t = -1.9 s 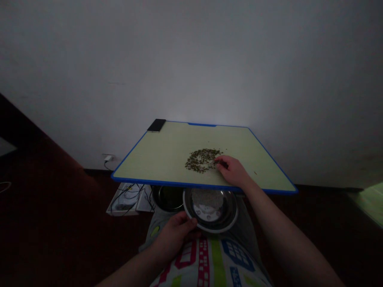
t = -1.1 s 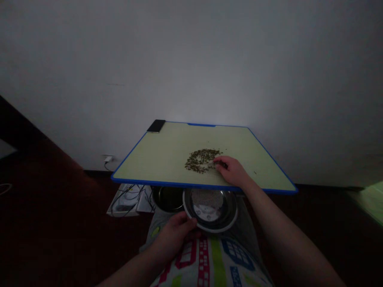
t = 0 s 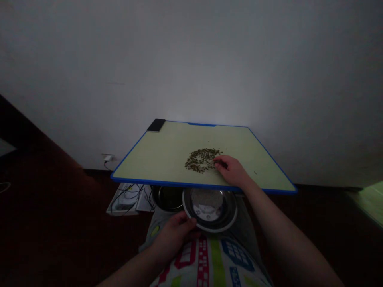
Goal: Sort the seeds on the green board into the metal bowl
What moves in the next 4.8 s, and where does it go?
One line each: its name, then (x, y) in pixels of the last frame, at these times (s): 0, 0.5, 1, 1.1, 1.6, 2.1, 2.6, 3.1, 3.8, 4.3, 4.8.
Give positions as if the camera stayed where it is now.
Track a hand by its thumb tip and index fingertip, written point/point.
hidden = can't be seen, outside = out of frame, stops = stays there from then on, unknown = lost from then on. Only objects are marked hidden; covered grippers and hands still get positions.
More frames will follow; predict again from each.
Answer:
clear plastic scraper: (212, 164) (213, 164) (211, 164) (211, 164) (212, 164) (210, 164) (210, 165) (210, 166) (210, 170) (205, 177) (207, 179)
right hand: (217, 165)/(213, 161) (217, 165)/(213, 162) (216, 167)/(212, 163) (216, 167)/(212, 163) (217, 165)/(213, 162) (215, 166)/(210, 162) (214, 166)/(208, 163) (214, 167)/(209, 163) (212, 169)/(207, 165) (209, 172)/(201, 170) (211, 176)/(203, 174)

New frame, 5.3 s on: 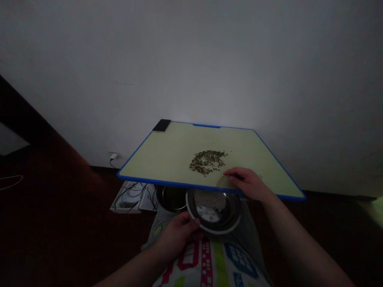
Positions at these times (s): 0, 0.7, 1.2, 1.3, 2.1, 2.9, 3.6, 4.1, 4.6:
metal bowl with white rice: (214, 208) (234, 206) (231, 203) (231, 203) (243, 205) stops
metal bowl with green beans: (174, 197) (174, 197) (174, 197) (174, 197) (177, 197) (193, 205) (212, 209) stops
clear plastic scraper: (225, 182) (230, 168) (229, 169) (229, 169) (234, 166) (227, 162) (221, 159) stops
left hand: (203, 219)/(203, 217) (225, 213)/(222, 209) (221, 208)/(220, 205) (221, 207)/(220, 204) (169, 211)/(169, 212) (182, 220)/(182, 216) (199, 220)/(198, 220) stops
right hand: (229, 177)/(223, 175) (235, 167)/(230, 164) (235, 168)/(230, 164) (235, 168)/(230, 164) (239, 162)/(234, 159) (232, 161)/(227, 158) (225, 159)/(219, 157) stops

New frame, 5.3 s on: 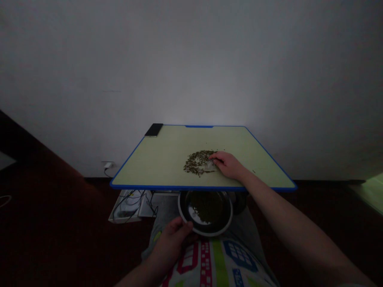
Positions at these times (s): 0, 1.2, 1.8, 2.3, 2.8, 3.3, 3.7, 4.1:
clear plastic scraper: (209, 163) (208, 174) (212, 174) (207, 179) (209, 177) (214, 167) stops
right hand: (215, 161)/(208, 159) (213, 170)/(207, 168) (218, 172)/(213, 169) (212, 175)/(207, 174) (216, 175)/(210, 172) (220, 166)/(215, 164) stops

